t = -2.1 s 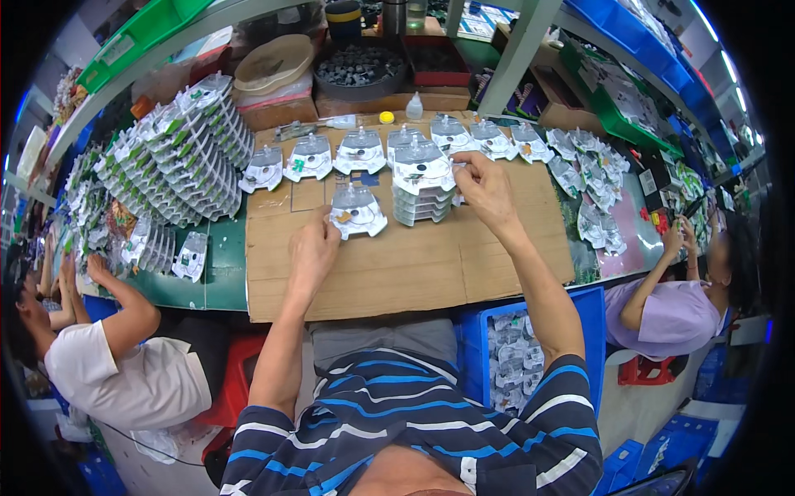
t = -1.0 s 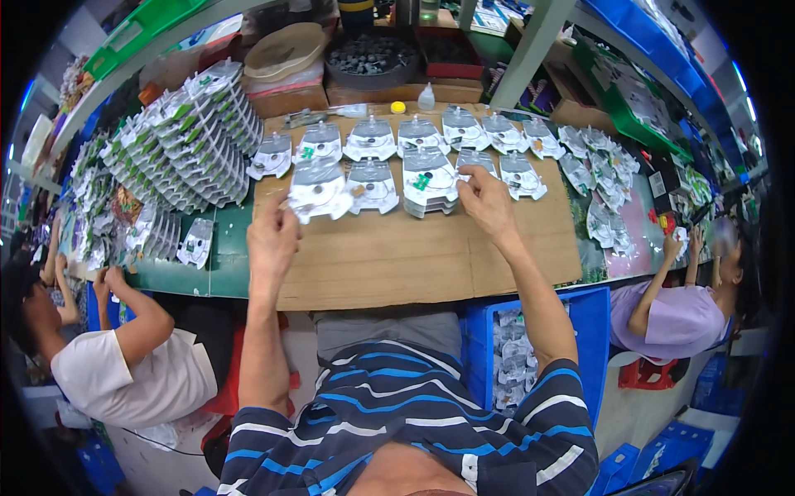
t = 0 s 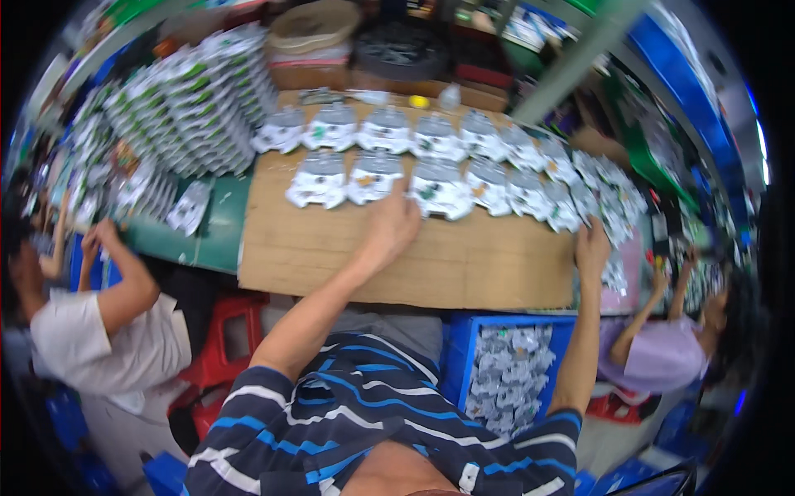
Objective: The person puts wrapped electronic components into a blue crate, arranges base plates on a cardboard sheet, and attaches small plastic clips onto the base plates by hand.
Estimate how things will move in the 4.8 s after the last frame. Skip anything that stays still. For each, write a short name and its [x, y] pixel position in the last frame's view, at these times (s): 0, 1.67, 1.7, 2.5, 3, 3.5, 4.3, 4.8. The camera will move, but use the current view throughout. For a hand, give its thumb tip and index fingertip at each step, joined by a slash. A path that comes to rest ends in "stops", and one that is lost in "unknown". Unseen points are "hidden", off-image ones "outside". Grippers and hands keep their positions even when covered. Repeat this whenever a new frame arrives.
white base plate with orange part: hidden [202, 207] [200, 207] [235, 221] [493, 251] [489, 244] stops
stack of white base plates: hidden [161, 188] [161, 188] [157, 215] [353, 252] [441, 245] [443, 250] [437, 257]
white base plate with green part: hidden hidden hidden hidden hidden [445, 230] [532, 245] [532, 246]
white base plate with bright green part: hidden hidden hidden hidden hidden hidden [445, 238] [375, 242]
left hand: [410, 199]/[405, 184] [160, 214]/[156, 205] [159, 215]/[155, 206] [167, 240]/[161, 232] [332, 275]/[327, 245] [401, 270]/[397, 254] [409, 262]/[402, 248] [340, 262]/[340, 242]
right hand: [583, 225]/[589, 218] [219, 225]/[207, 216] [217, 224]/[205, 216] [254, 217]/[257, 204] [519, 267]/[518, 259] [478, 263]/[486, 251] [556, 264]/[554, 261] [470, 265]/[476, 251]

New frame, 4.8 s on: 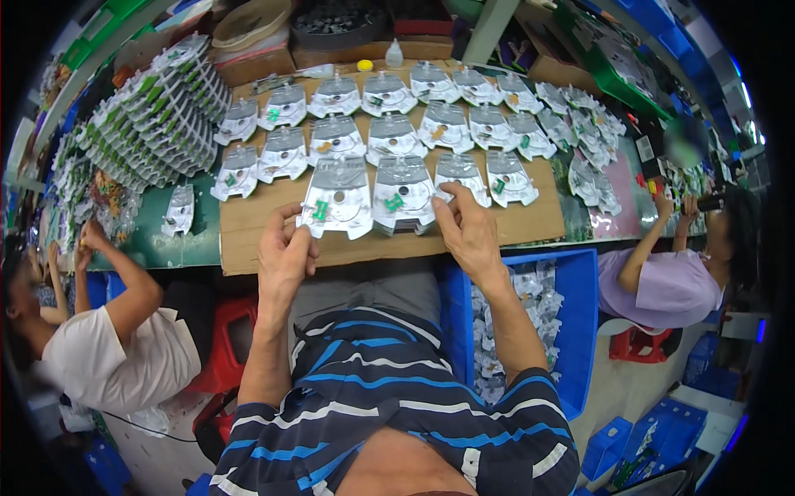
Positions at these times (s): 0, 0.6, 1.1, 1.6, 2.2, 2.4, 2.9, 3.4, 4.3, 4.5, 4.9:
white base plate with green part: [402, 190] [550, 181] stops
white base plate with orange part: hidden [402, 198] [372, 202] [298, 219] stops
white base plate with dark green part: [179, 211] [179, 211] [179, 211] [179, 211] [186, 221] [229, 237] [242, 225] stops
handful of small grey plastic clips: hidden hidden hidden hidden hidden hidden hidden hidden hidden [343, 24] [355, 11]
left hand: [307, 226]/[307, 208] [367, 225]/[355, 206] [337, 229]/[332, 202] [259, 240]/[255, 226] [171, 240]/[172, 232] [211, 255]/[211, 245] [214, 259]/[208, 247] [275, 245]/[280, 235] [283, 253]/[288, 241] [284, 245]/[289, 235] [274, 151]/[303, 143]
right hand: [441, 205]/[446, 191] [574, 194]/[574, 188] [577, 197]/[578, 193] [412, 221]/[410, 209] [315, 246]/[307, 222] [318, 243]/[310, 219] [327, 97]/[336, 69] [312, 13]/[334, 1] [302, 26]/[314, 25] [327, 12]/[327, 14] outside

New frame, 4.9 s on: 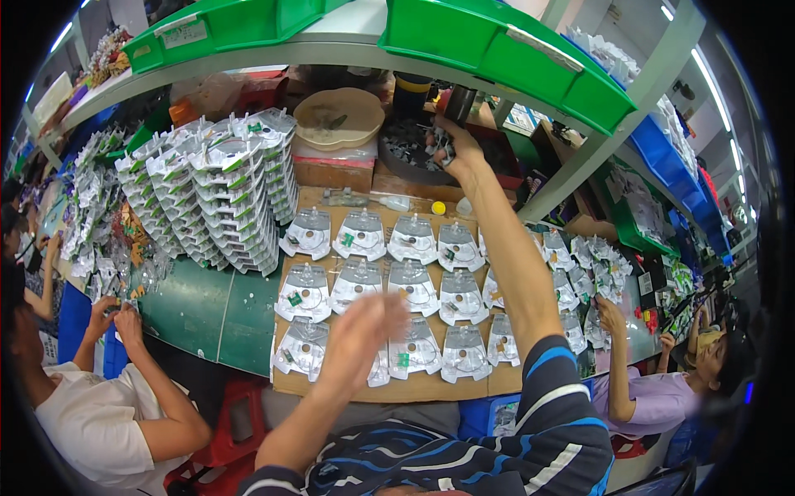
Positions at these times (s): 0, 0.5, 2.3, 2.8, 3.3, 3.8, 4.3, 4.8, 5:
handful of small grey plastic clips: [439, 145] [431, 275] [475, 321] [479, 334] [482, 343] [478, 350] [485, 355] [502, 376] [502, 376]
left hand: [376, 305]/[396, 295] [389, 248]/[412, 243] [476, 296]/[488, 289] [488, 308]/[497, 312] [491, 315]/[502, 320] [489, 320]/[497, 321] [497, 326]/[502, 331] [527, 357]/[529, 359] [525, 366]/[528, 364]
right hand: [438, 117]/[432, 120] [411, 276]/[421, 265] [567, 238]/[564, 237] [555, 246]/[554, 244] [555, 247]/[555, 238] [507, 338]/[510, 321] [516, 355]/[511, 344] [565, 290]/[567, 289] [558, 290]/[561, 290]

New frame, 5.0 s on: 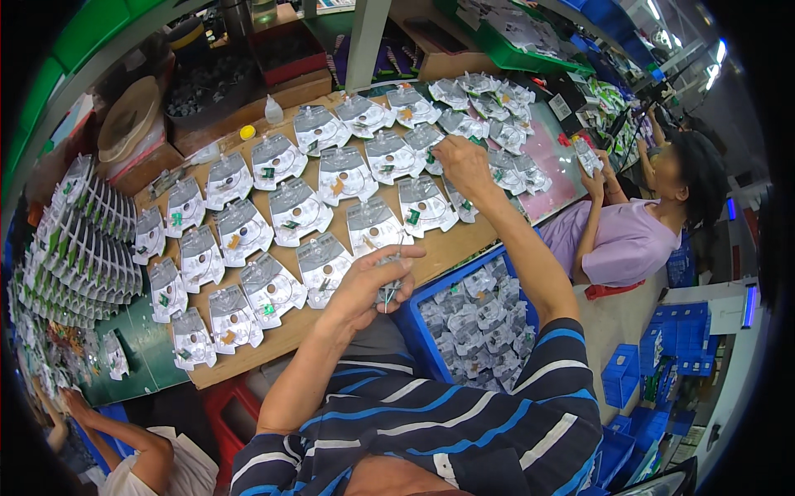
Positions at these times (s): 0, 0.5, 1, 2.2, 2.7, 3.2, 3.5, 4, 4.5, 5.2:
handful of small grey plastic clips: [389, 283] [389, 285] [406, 287] [389, 281] [386, 276] [381, 287] [379, 283] [371, 272] [361, 269] [351, 277]
left hand: [409, 262]/[420, 255] [407, 275]/[417, 262] [425, 268]/[434, 263] [392, 244]/[407, 249] [387, 242]/[405, 243] [386, 249]/[402, 248] [384, 246]/[396, 245] [366, 236]/[382, 237] [348, 228]/[383, 235] [338, 240]/[368, 235]
right hand: [439, 150]/[443, 150] [418, 194]/[416, 188] [454, 223]/[458, 222] [406, 271]/[411, 257] [440, 213]/[441, 209] [439, 213]/[439, 211] [429, 207]/[432, 200] [396, 212]/[400, 208] [399, 150]/[407, 150] [363, 275]/[365, 262]

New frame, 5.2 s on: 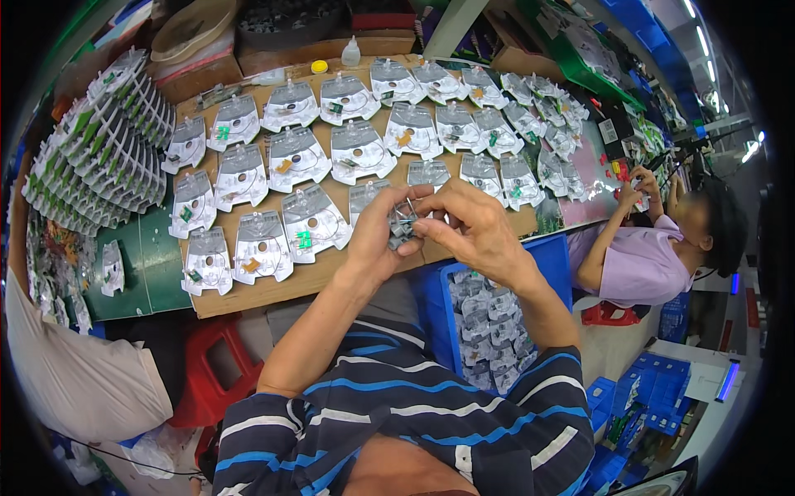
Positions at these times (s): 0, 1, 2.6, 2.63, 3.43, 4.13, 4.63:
handful of small grey plastic clips: [401, 227] [398, 197] [367, 208] [368, 209] [379, 212] [366, 210] [349, 212]
left hand: [400, 186]/[428, 190] [391, 159]/[406, 168] [354, 163]/[394, 174] [351, 163]/[392, 174] [381, 173]/[399, 185] [369, 167]/[388, 172] [334, 163]/[381, 170]
right hand: [426, 223]/[428, 212] [415, 198]/[417, 191] [382, 176]/[382, 156] [376, 195]/[376, 173] [396, 181]/[394, 170] [410, 73]/[416, 74] [398, 81]/[409, 82]

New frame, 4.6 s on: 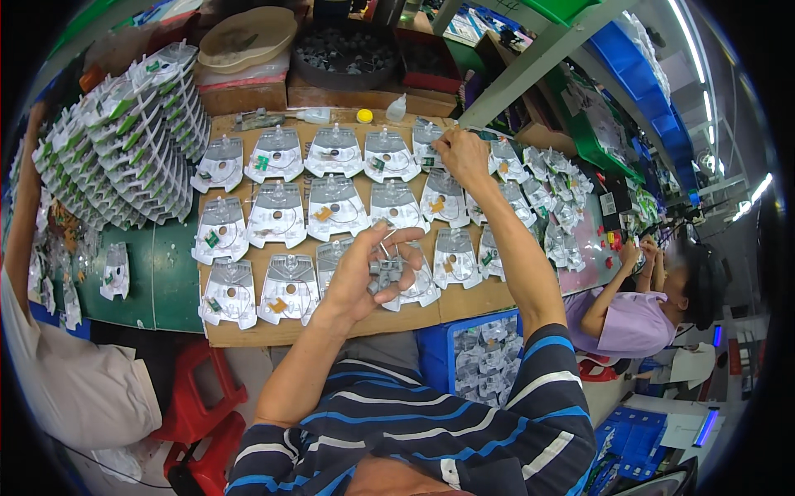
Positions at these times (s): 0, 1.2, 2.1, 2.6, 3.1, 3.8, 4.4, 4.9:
handful of small grey plastic clips: [386, 269] [412, 288] [412, 296] [424, 323] [420, 328] [408, 337] [408, 337] [411, 330]
left hand: [381, 222]/[419, 234] [424, 279]/[435, 268] [429, 289]/[423, 263] [442, 317]/[441, 300] [434, 325]/[435, 315] [428, 342]/[426, 313] [419, 332]/[424, 323] [421, 327]/[426, 315]
right hand: [435, 142]/[443, 145] [453, 202]/[460, 201] [423, 272]/[426, 266] [478, 253]/[480, 251] [463, 261]/[467, 253] [419, 325]/[418, 326] [422, 282]/[423, 275] [414, 279]/[421, 273]

